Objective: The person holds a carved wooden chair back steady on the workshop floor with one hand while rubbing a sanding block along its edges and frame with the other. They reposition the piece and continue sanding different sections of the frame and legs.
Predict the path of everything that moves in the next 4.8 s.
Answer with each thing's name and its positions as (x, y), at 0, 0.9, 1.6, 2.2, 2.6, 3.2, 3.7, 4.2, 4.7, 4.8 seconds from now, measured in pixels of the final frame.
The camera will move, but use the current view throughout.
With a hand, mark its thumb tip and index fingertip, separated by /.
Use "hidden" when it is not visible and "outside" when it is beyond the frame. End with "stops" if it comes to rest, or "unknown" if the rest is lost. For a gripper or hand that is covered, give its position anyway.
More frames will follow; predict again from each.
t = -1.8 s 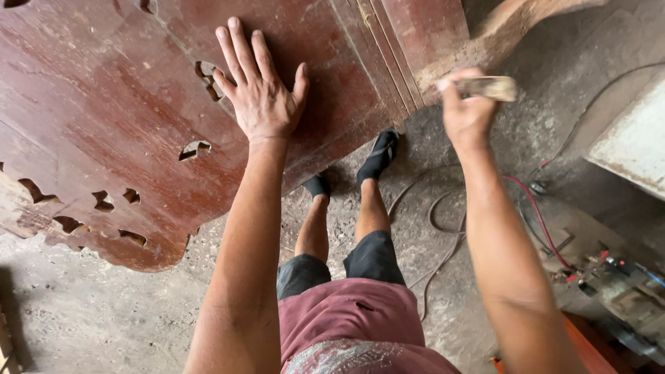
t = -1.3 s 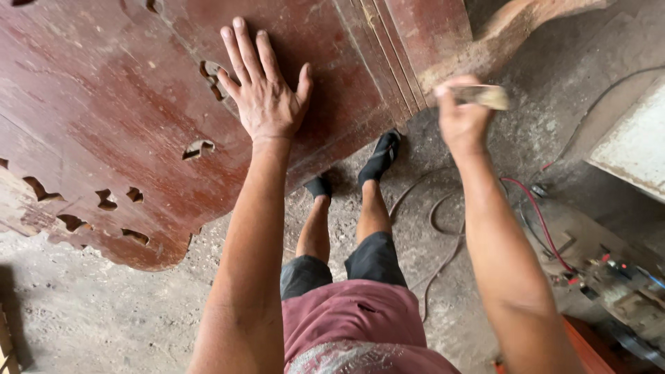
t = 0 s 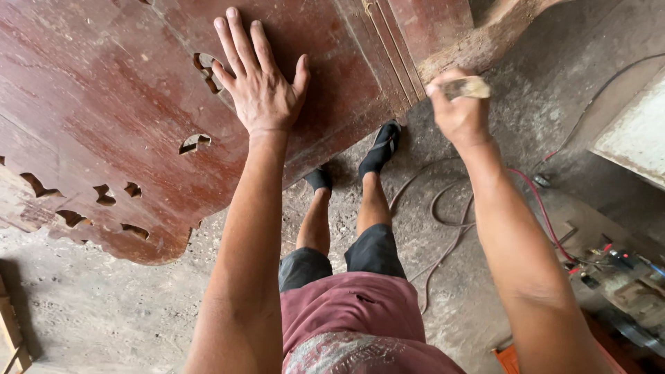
wooden-handled scraper: (462, 88) (498, 77) (449, 109) (456, 109) (494, 93) (496, 97) (456, 109) (520, 73) (515, 68) (513, 69)
right hand: (441, 80)/(442, 83) (449, 70)/(451, 75) (438, 88)/(443, 87) (441, 89)/(443, 89) (451, 85)/(459, 84) (455, 84)/(458, 85) (448, 87)/(451, 88) (476, 72)/(481, 69) (466, 72)/(473, 70) (472, 70)/(478, 67)

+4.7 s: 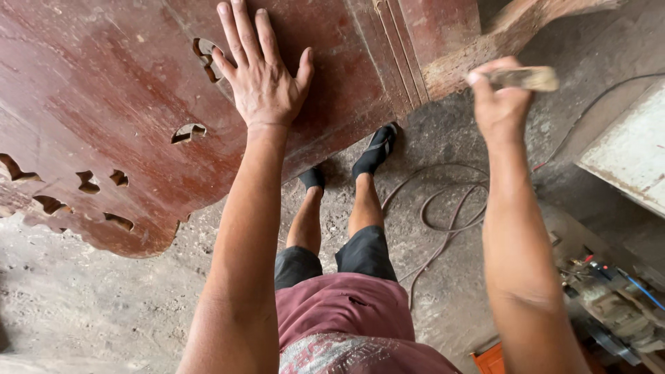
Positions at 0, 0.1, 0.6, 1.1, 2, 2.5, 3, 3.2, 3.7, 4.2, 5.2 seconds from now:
wooden-handled scraper: (516, 79) (514, 80) (520, 84) (497, 91) (466, 86) (505, 75) (533, 57) (497, 71) (492, 65) (539, 33) (477, 121)
right hand: (468, 80)/(474, 78) (474, 78)/(480, 76) (470, 81)/(474, 79) (465, 78)/(471, 81) (450, 69)/(456, 73) (466, 67)/(468, 68) (469, 62)/(474, 64) (459, 66)/(465, 66) (465, 52)/(469, 53) (481, 39)/(484, 44) (458, 95)/(465, 96)

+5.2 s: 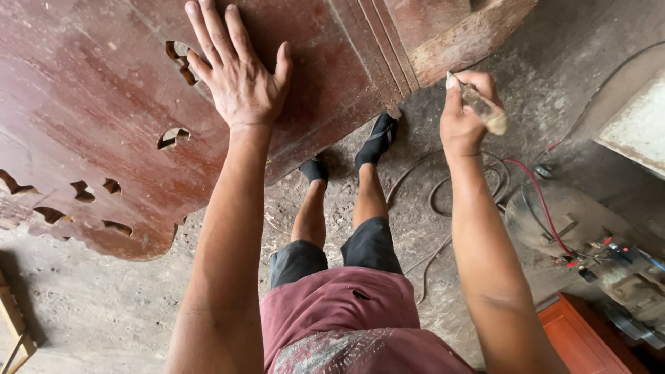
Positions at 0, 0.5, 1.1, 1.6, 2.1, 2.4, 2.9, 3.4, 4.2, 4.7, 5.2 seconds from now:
wooden-handled scraper: (477, 104) (454, 112) (445, 115) (417, 174) (533, 99) (474, 78) outside outside outside outside outside
left hand: (287, 38)/outside (287, 39)/outside (284, 37)/outside (289, 24)/outside (334, 109)/(288, 83) (312, 104)/(279, 85) (395, 90)/(366, 90) outside (521, 27)/(508, 32) (504, 41)/(477, 76) outside
right hand: (455, 78)/(463, 78) (438, 93)/(445, 88) (426, 87)/(428, 91) (395, 161)/(396, 157) (492, 102)/(498, 98) (435, 92)/(439, 88) (449, 28)/(449, 25) outside outside outside outside

